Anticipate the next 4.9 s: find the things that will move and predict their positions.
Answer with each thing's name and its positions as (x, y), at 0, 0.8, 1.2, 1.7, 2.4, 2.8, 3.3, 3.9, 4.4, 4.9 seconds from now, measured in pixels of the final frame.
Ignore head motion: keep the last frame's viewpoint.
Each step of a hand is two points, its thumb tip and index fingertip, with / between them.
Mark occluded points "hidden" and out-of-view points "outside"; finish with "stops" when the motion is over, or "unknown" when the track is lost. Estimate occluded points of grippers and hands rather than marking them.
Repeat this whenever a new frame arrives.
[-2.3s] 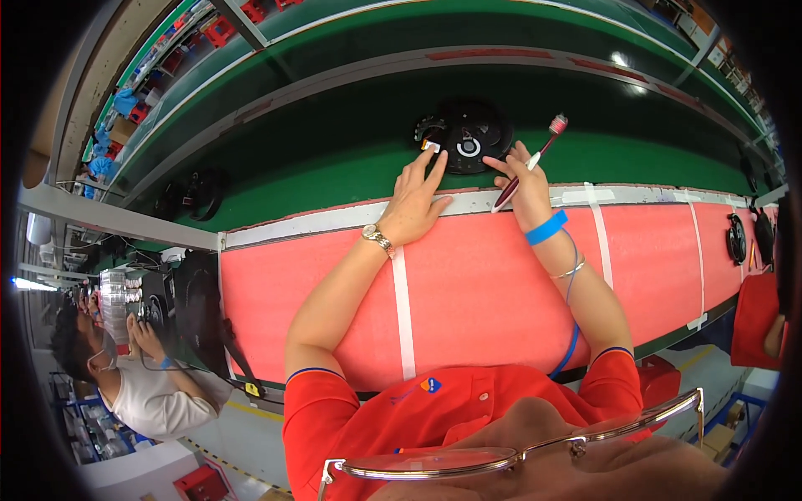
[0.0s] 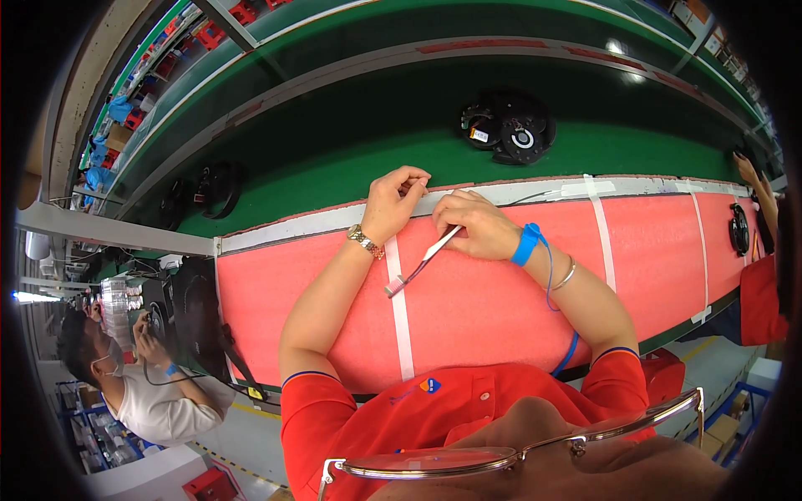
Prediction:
maroon and white toothbrush: (425, 261) (476, 236) (464, 232) (486, 166) (541, 161) (565, 212) (536, 208) (539, 285) (522, 299) (529, 291)
black headphone assembly: (219, 188) (219, 188) (229, 184) (380, 172) (437, 221) (507, 260) (514, 260) stops
left hand: (424, 181)/(425, 178) (303, 166)/(277, 159) (259, 187)/(244, 184) (429, 196)/(414, 167) (354, 158)/(403, 155) (479, 288)/(494, 247) (495, 363)/(531, 344) (497, 370)/(531, 343) (498, 366)/(529, 341) (500, 364)/(528, 340)
right hand: (444, 247)/(450, 235) (452, 214)/(455, 215) (451, 214)/(461, 213) (462, 174)/(455, 196) (516, 207)/(504, 194) (558, 238)/(547, 233) (548, 224)/(546, 192) (566, 298)/(559, 274) (558, 322)/(531, 290) (557, 323)/(533, 289)

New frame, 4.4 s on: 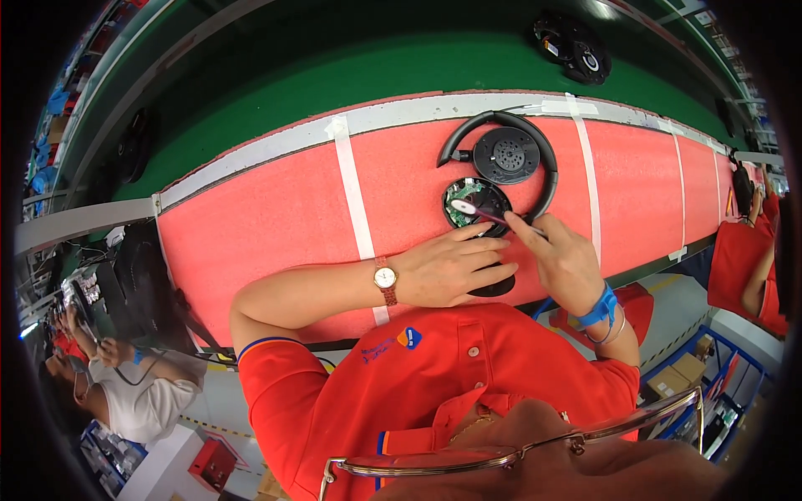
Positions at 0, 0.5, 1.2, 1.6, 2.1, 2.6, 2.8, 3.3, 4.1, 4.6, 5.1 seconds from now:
maroon and white toothbrush: (504, 222) (511, 213) (506, 221) (549, 197) (561, 114) (500, 51) (508, 33) (483, 55) (487, 58) (436, 80) (331, 58)
black headphone assembly: (497, 175) (498, 174) (500, 175) (494, 175) (501, 171) (427, 71) (412, 34) (378, 41) (470, 33) stops
black headphone assembly: (134, 145) (134, 145) (134, 145) (134, 145) (134, 145) (134, 145) (134, 145) (134, 145) (166, 113) (261, 77) (292, 74)
left hand: (479, 296)/(513, 268) (482, 294)/(512, 267) (483, 294)/(512, 266) (481, 295)/(510, 268) (484, 289)/(508, 268) (375, 106)/(397, 95) (343, 86)/(370, 54) (392, 102)/(381, 54) (198, 123)/(182, 126) (331, 69)/(304, 47) (273, 74)/(259, 57)
right hand: (544, 247)/(515, 212) (542, 249)/(517, 211) (536, 255)/(518, 215) (572, 227)/(563, 192) (549, 150)/(545, 146) (485, 98)/(490, 84) (463, 47)/(465, 55) (452, 59)/(459, 43) (455, 65)/(447, 52) (412, 100)/(400, 93) (336, 84)/(368, 49)

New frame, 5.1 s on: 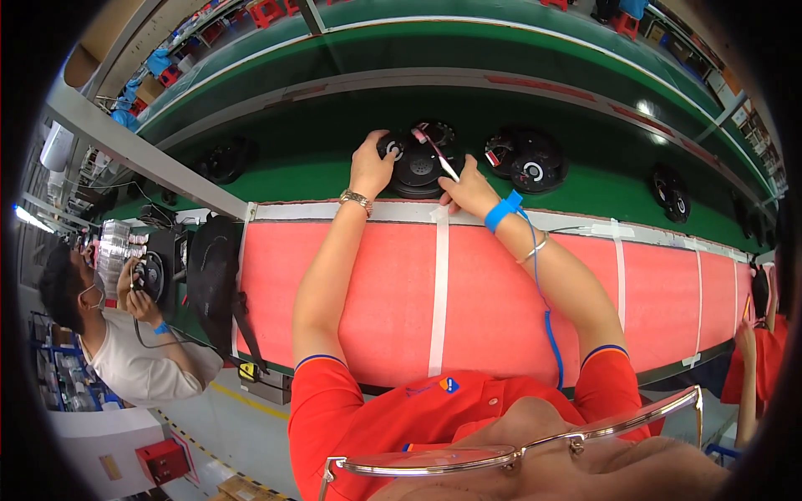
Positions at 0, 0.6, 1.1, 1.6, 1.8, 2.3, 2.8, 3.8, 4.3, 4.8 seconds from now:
maroon and white toothbrush: (440, 157) (501, 189) (525, 230) (546, 340) (579, 319) (549, 324) (540, 329) (561, 326) (592, 276) (627, 202)
black headphone assembly: (420, 160) (482, 245) (549, 287) (549, 286) (556, 296) (560, 293) (560, 294) (563, 293) (563, 298) (575, 242)
left hand: (392, 152)/(383, 133) (424, 201)/(441, 182) (490, 334)/(503, 323) (492, 339)/(503, 322) (499, 353)/(511, 333) (488, 351)/(510, 336) (487, 349)/(505, 337) (491, 349)/(502, 340) (495, 351)/(508, 335) (493, 274)/(492, 267)
right hand: (441, 179)/(467, 157) (528, 218)/(503, 193) (543, 255)/(527, 232) (548, 354)/(555, 329) (572, 341)/(580, 320) (568, 352)/(557, 325) (563, 356)/(550, 328) (580, 349)/(570, 327) (593, 291)/(595, 271) (593, 253)/(595, 229)

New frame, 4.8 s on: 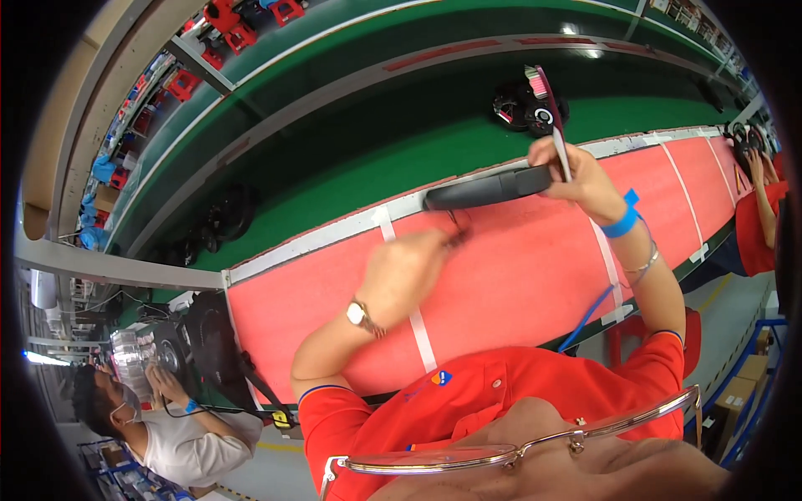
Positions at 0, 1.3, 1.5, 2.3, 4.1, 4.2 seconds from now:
maroon and white toothbrush: (554, 125) (461, 144) (459, 143) (451, 159) (518, 285) (513, 292)
black headphone assembly: (489, 193) (394, 131) stops
black headphone assembly: (228, 214) (228, 214) (239, 203) (385, 188) (499, 253) (499, 254)
left hand: (445, 252)/(441, 245) (287, 200)/(267, 189) (266, 219)/(248, 217) (349, 189)/(349, 165) (489, 338)/(490, 322) (489, 338)/(490, 322)
right hand: (540, 191)/(533, 166) (452, 151)/(448, 138) (450, 152)/(444, 143) (433, 178)/(428, 166) (549, 309)/(517, 289) (549, 309)/(518, 288)

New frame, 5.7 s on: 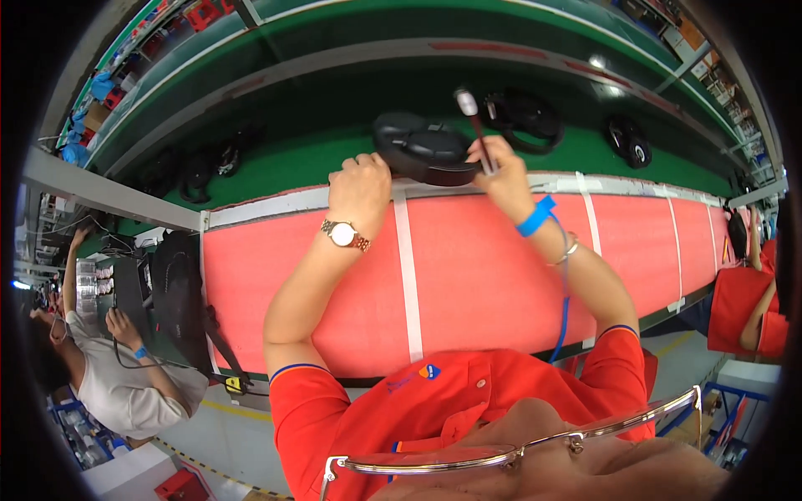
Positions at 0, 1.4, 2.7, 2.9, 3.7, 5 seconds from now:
maroon and white toothbrush: (480, 135) (463, 199) (577, 260) (583, 264) (530, 280) (512, 293)
black headphone assembly: (426, 147) (524, 118) stops
black headphone assembly: (215, 165) (233, 157) (523, 239) (523, 252) (534, 248) (528, 254)
left hand: (369, 178)/(369, 167) (264, 150)/(230, 143) (451, 263)/(482, 256) (468, 270)/(460, 237) (475, 325)/(471, 297) (493, 331)/(478, 322)
right hand: (470, 174)/(473, 157) (451, 204)/(440, 191) (562, 253)/(554, 268) (563, 275)/(557, 276) (543, 300)/(535, 275) (541, 317)/(524, 286)

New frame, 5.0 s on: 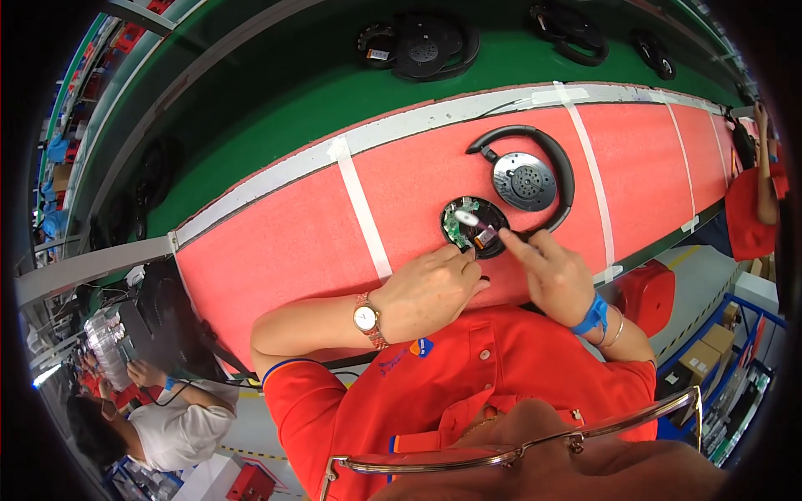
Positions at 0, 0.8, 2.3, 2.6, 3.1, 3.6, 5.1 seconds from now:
maroon and white toothbrush: (501, 235) (587, 142) (370, 75) (376, 77) (404, 107) (427, 33) (543, 148)
black headphone assembly: (509, 193) (513, 189) (322, 73) (319, 65) (344, 55) stops
black headphone assembly: (153, 173) (153, 173) (153, 173) (153, 173) (172, 155) (148, 116) (507, 187)
left hand: (483, 287)/(466, 277) (481, 288)/(469, 273) (270, 94)/(269, 93) (278, 99)/(263, 102) (209, 138)/(195, 139) (340, 110)/(323, 94) (477, 285)/(498, 265)
right hand: (540, 259)/(513, 227) (582, 173)/(584, 149) (349, 75)/(356, 81) (358, 85)/(355, 74) (387, 116)/(376, 114) (411, 21)/(383, 23) (539, 157)/(531, 134)

